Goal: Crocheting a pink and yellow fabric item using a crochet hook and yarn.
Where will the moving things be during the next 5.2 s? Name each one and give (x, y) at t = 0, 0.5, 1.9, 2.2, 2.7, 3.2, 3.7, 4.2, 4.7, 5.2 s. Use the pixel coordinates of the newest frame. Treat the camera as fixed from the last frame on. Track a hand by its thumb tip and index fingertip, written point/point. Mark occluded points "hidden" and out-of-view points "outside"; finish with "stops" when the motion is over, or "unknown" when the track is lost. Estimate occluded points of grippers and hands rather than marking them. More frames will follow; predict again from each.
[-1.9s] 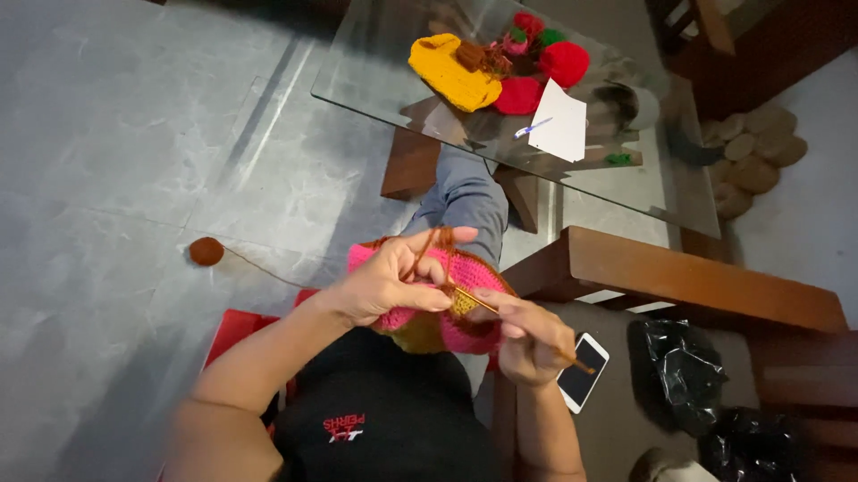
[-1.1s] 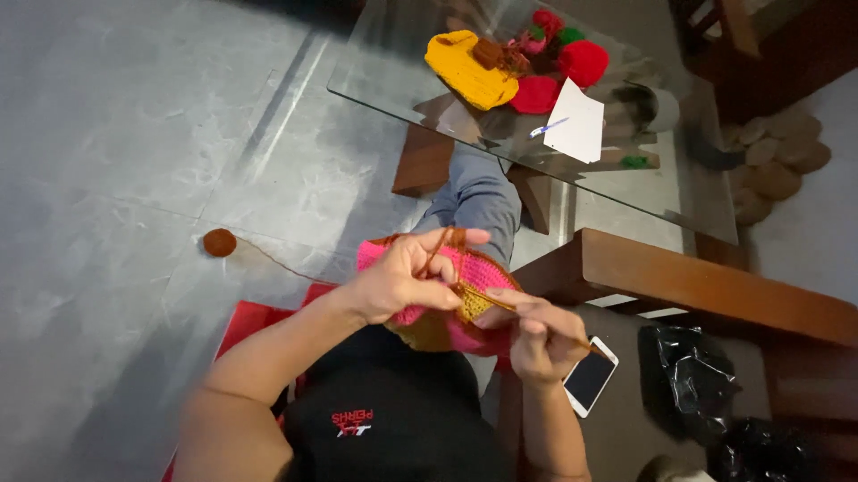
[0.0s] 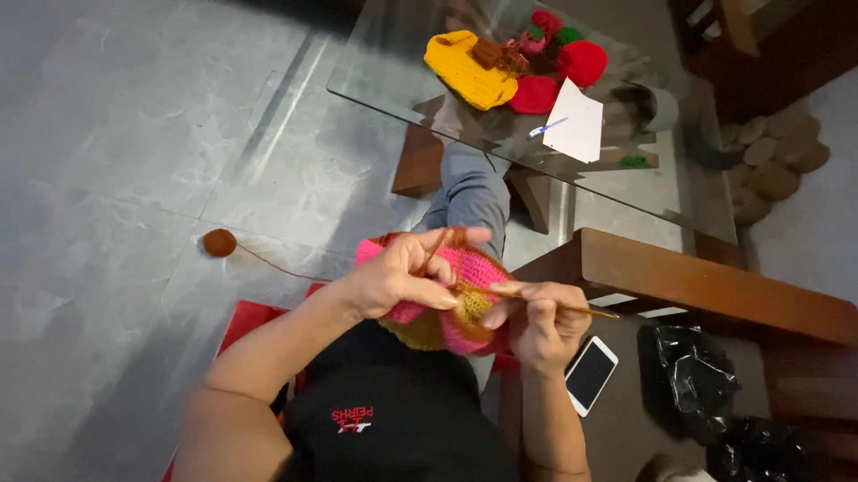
golden crochet hook: (536, 300) (527, 289) (531, 296) (527, 313) (514, 290) (500, 283) (520, 283) (528, 291) (492, 310) (518, 290)
left hand: (450, 305)/(480, 236) (473, 299)/(479, 227) (454, 321)/(482, 239) (450, 311)/(476, 237) (467, 315)/(479, 233) (464, 295)/(468, 208) (460, 300)/(477, 228) (450, 294)/(473, 241) (462, 297)/(476, 242) (470, 303)/(486, 254)
right hand: (549, 302)/(530, 296) (533, 289)/(516, 284) (546, 290)/(531, 290) (522, 317)/(508, 309) (522, 283)/(508, 285) (479, 300)/(480, 292) (532, 278)/(512, 274) (545, 288)/(526, 288) (482, 332)/(481, 314) (529, 283)/(512, 285)

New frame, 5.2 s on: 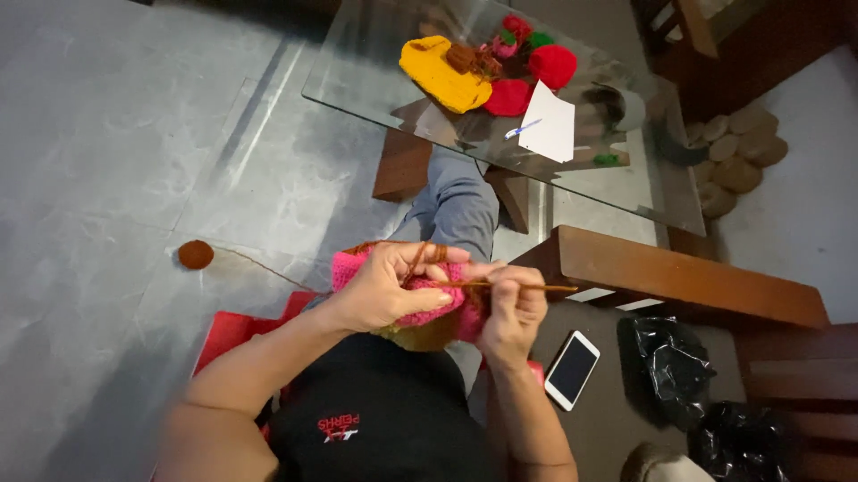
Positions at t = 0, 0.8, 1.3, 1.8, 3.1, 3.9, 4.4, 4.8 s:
golden crochet hook: (501, 285) (507, 288) (497, 305) (511, 310) (499, 309) (502, 322) (501, 310) (472, 275)
left hand: (455, 300)/(469, 250) (391, 262)/(432, 242) (456, 301)/(409, 193) (445, 300)/(432, 193) (430, 280)/(439, 204) (427, 289)/(454, 233) (443, 290)/(443, 213) (447, 281)/(430, 207)
right hand: (512, 277)/(496, 280) (515, 276)/(496, 282) (483, 299)/(480, 285) (511, 310)/(493, 297) (494, 316)/(477, 297) (499, 329)/(488, 310) (496, 315)/(489, 298) (467, 276)/(460, 261)

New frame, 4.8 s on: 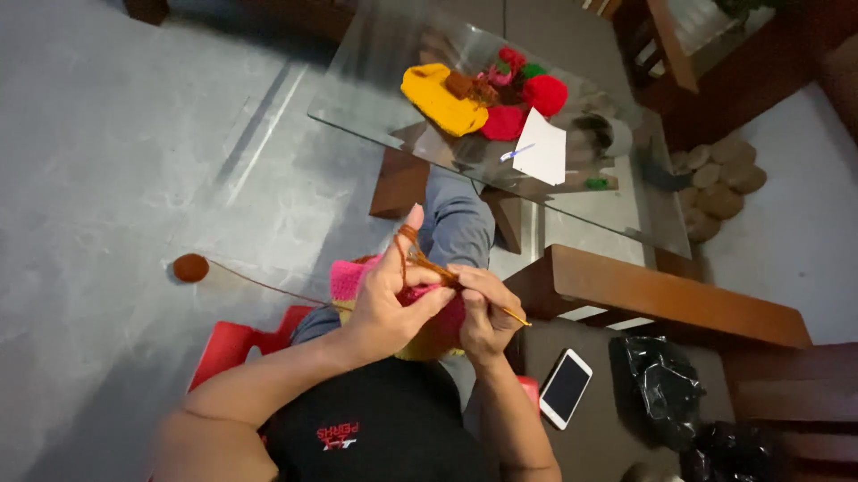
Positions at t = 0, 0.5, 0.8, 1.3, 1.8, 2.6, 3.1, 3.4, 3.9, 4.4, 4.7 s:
golden crochet hook: (472, 289) (473, 278) (471, 287) (455, 292) (482, 304) (504, 317) (499, 326) (497, 327) (510, 292) (502, 284) (505, 294)
left hand: (449, 294)/(434, 223) (448, 293)/(421, 211) (444, 285)/(410, 204) (441, 286)/(447, 249) (431, 278)/(423, 208) (433, 292)/(445, 230) (418, 291)/(445, 244) (423, 294)/(450, 244) (437, 289)/(443, 235) (446, 295)/(445, 233) (434, 295)/(451, 243)
right hand: (467, 289)/(460, 275) (480, 273)/(465, 270) (470, 292)/(465, 284) (445, 300)/(443, 290) (483, 308)/(471, 288) (507, 322)/(494, 307) (502, 334)/(489, 319) (494, 336)/(486, 318) (527, 289)/(505, 289) (520, 281)/(501, 281) (517, 297)/(502, 290)

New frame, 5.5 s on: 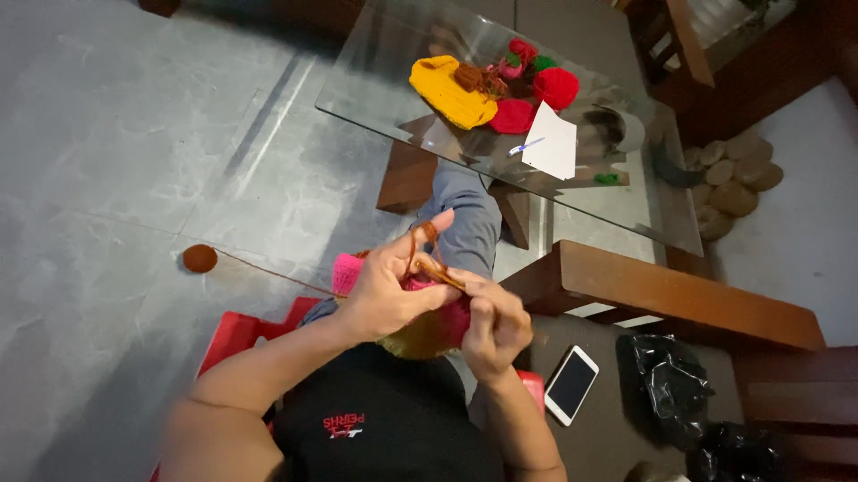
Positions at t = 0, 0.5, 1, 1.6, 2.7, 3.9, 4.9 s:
golden crochet hook: (472, 291) (529, 283) (513, 293) (507, 280) (460, 307) (504, 299) (476, 298)
left hand: (456, 300)/(446, 221) (422, 252)/(403, 257) (453, 302)/(454, 217) (451, 290)/(456, 229) (451, 287)/(452, 229) (434, 254)/(443, 225) (458, 299)/(462, 234)
right hand: (471, 294)/(464, 290) (540, 276)/(521, 283) (506, 295)/(501, 293) (517, 280)/(505, 268) (448, 308)/(442, 305) (513, 289)/(496, 295) (463, 301)/(459, 292)

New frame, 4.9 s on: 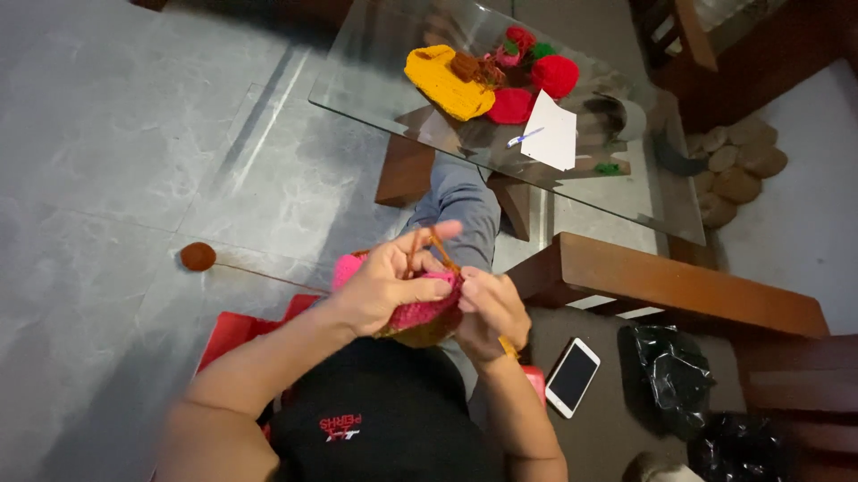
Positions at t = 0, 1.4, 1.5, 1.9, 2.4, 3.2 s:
golden crochet hook: (473, 293) (477, 288) (464, 295) (485, 308) (507, 320) (500, 314)
left hand: (455, 294)/(459, 228) (446, 292)/(406, 190) (445, 289)/(407, 190) (443, 296)/(432, 195) (431, 290)/(448, 211) (422, 288)/(445, 214)
right hand: (460, 296)/(456, 287) (467, 284)/(463, 272) (447, 293)/(454, 283) (477, 315)/(470, 291) (504, 328)/(488, 309) (504, 321)/(483, 311)

